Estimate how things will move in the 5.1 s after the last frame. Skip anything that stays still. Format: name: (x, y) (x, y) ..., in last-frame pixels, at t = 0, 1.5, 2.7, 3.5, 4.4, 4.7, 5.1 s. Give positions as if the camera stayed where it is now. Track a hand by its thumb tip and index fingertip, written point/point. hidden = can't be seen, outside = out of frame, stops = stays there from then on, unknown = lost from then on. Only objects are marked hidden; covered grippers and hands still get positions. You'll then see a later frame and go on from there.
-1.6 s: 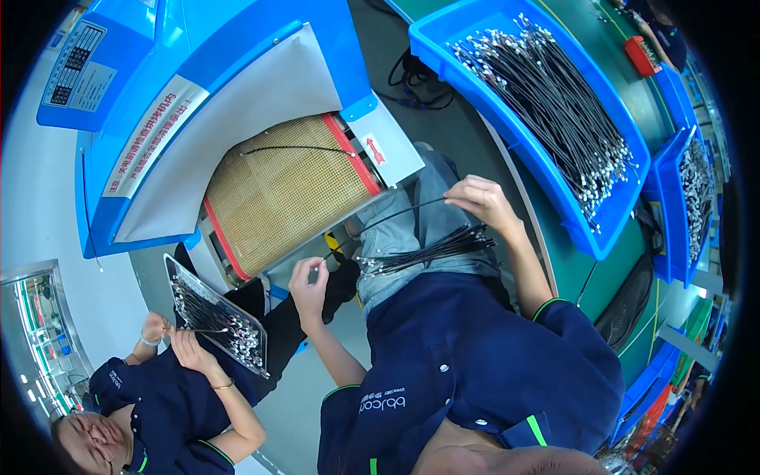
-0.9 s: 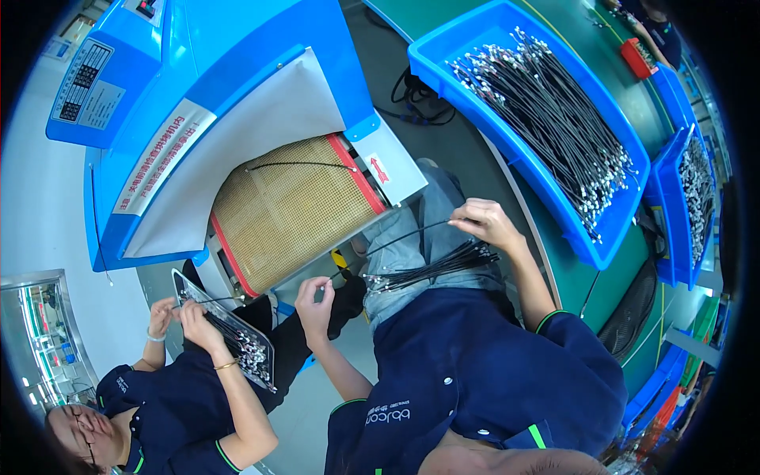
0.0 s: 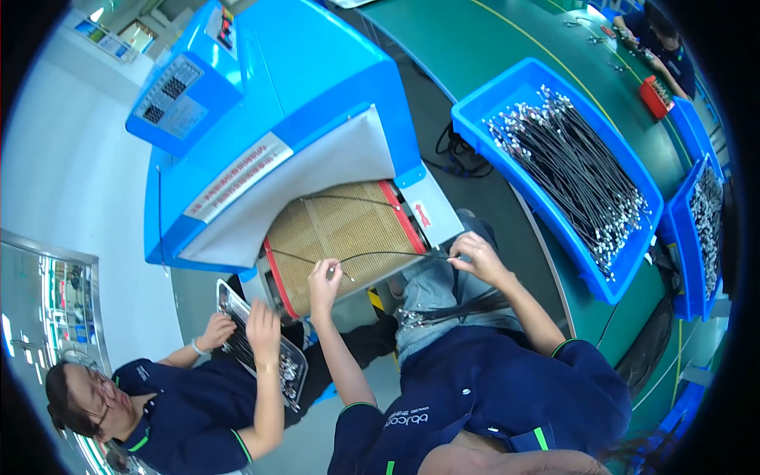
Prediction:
black cable with metal connectors: (389, 252) (348, 201) stops
black cable with metal connectors: hidden hidden (466, 289) (477, 281) (476, 283) (445, 289) (427, 286)
left hand: (338, 266)/(335, 263) (419, 319)/(415, 305) (432, 307)/(432, 304) (433, 308)/(431, 306) (425, 305)/(425, 301) (409, 307)/(408, 303) (374, 313)/(371, 311)
right hand: (451, 263)/(455, 257) (463, 308)/(462, 306) (453, 303)/(449, 297) (441, 301)/(439, 296) (443, 297)/(442, 293) (453, 289)/(450, 285) (477, 270)/(476, 265)

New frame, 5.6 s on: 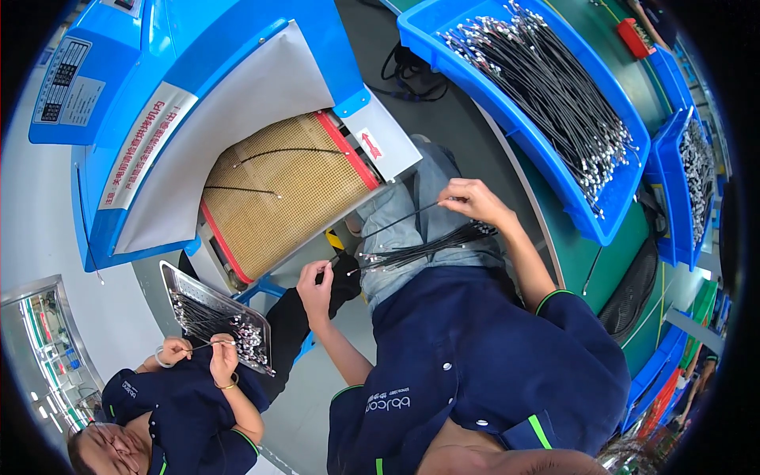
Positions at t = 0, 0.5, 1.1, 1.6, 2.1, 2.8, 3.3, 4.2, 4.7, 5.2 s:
black cable with metal connectors: (386, 226) (382, 229) (294, 190) (277, 174) (284, 161) stops
black cable with metal connectors: hidden hidden hidden hidden hidden hidden (413, 236) (431, 225) stops
right hand: (442, 205)/(443, 201) (442, 211)/(444, 205) (378, 192)/(382, 185) (370, 187)/(368, 178) (429, 250)/(425, 239) (427, 245)/(427, 241) (457, 222)/(451, 215) (417, 237)/(414, 233) (410, 246)/(407, 239) (408, 247)/(407, 241)

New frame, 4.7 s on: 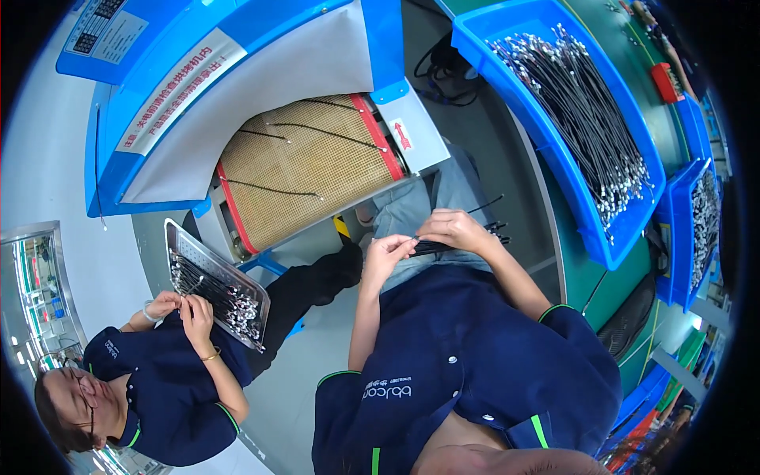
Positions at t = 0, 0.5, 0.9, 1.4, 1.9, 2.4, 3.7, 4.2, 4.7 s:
black cable with metal connectors: (444, 224) (449, 223) (455, 220) (444, 226) (418, 218) (402, 207) (403, 215) (403, 217) (366, 197)
left hand: (413, 243)/(416, 241) (411, 242)/(408, 238) (414, 242)/(411, 235) (407, 242)/(406, 237) (372, 242)/(371, 238) (339, 248)/(336, 246) (336, 251)/(333, 248) (332, 250)/(330, 246) (305, 205)/(302, 202)
right hand: (424, 240)/(422, 233) (423, 241)/(422, 235) (423, 238)/(422, 232) (425, 238)/(423, 233) (446, 221)/(445, 213) (464, 201)/(461, 193) (460, 210)/(461, 205) (459, 215)/(461, 210) (436, 207)/(439, 203)

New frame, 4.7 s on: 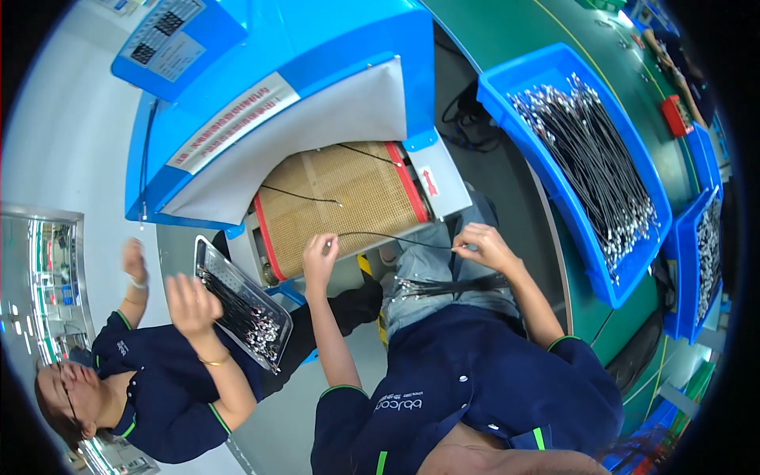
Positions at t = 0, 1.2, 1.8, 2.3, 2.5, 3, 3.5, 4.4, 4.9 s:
black cable with metal connectors: (394, 237) (363, 181) stops
black cable with metal connectors: hidden hidden hidden (441, 267) (439, 264) (470, 250) (468, 252) (466, 262) (459, 261)
left hand: (335, 240)/(332, 237) (360, 249)/(361, 241) (405, 282)/(405, 270) (388, 284)/(388, 281) (396, 281)/(397, 278) (424, 268)/(422, 264) stops
right hand: (456, 251)/(459, 247) (464, 288)/(464, 279) (463, 284)/(464, 280) (487, 265)/(483, 258) (477, 259)/(474, 254) (437, 264)/(437, 259) (434, 269)/(432, 263) stops

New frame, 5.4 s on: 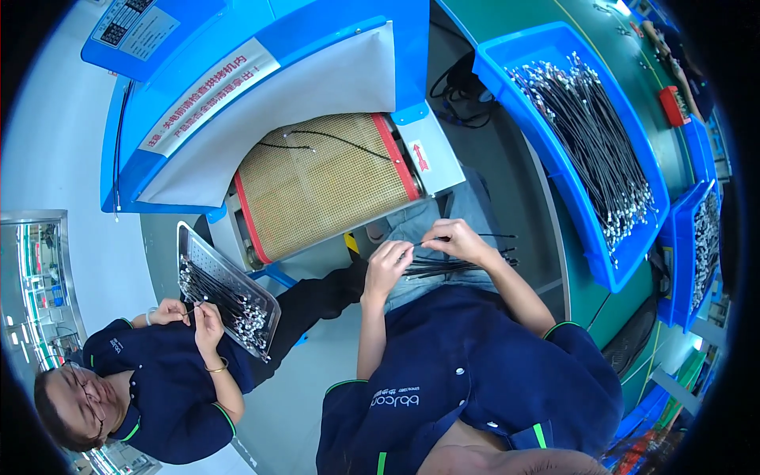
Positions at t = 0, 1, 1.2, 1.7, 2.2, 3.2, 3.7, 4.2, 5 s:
black cable with metal connectors: (451, 237) (394, 230) (398, 230) (400, 231) (400, 232) (395, 234) (401, 233) (402, 237) (403, 242)
left hand: (410, 251)/(409, 246) (339, 261)/(335, 259) (339, 262)/(335, 260) (338, 264)/(335, 263) (337, 268)/(334, 265) (324, 271)/(321, 268) stops
right hand: (426, 246)/(426, 241) (462, 218)/(459, 212) (462, 220)/(460, 215) (461, 224)/(461, 218) (463, 223)/(465, 217) (457, 225)/(455, 214) (463, 221)/(460, 213) (460, 226)/(462, 218) (459, 236)/(465, 229)

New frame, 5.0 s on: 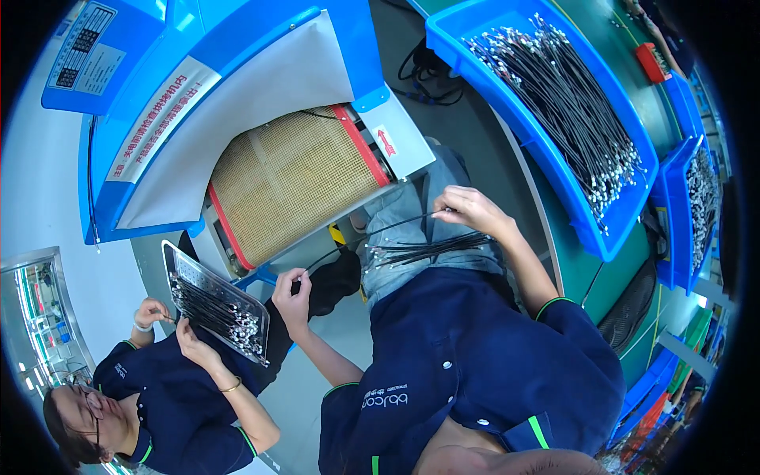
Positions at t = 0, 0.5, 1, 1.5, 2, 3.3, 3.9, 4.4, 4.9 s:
black cable with metal connectors: (366, 235) (325, 200) (301, 160) (310, 152) stops
black cable with metal connectors: hidden hidden hidden hidden hidden (436, 209) (426, 218) (420, 221) (404, 219)
left hand: (304, 273)/(300, 272) (276, 207)/(273, 205) (270, 168)/(266, 163) (334, 219)/(330, 208) (381, 253)/(377, 234) (390, 242)/(390, 239) (392, 242)/(387, 237) (387, 241)/(385, 236) (352, 247)/(348, 244)
right hand: (435, 218)/(441, 210) (412, 200)/(417, 190) (376, 186)/(379, 178) (437, 242)/(438, 234) (434, 243)/(433, 238) (410, 233)/(406, 228) (401, 238)/(395, 231) (404, 234)/(402, 227) (426, 220)/(425, 212)

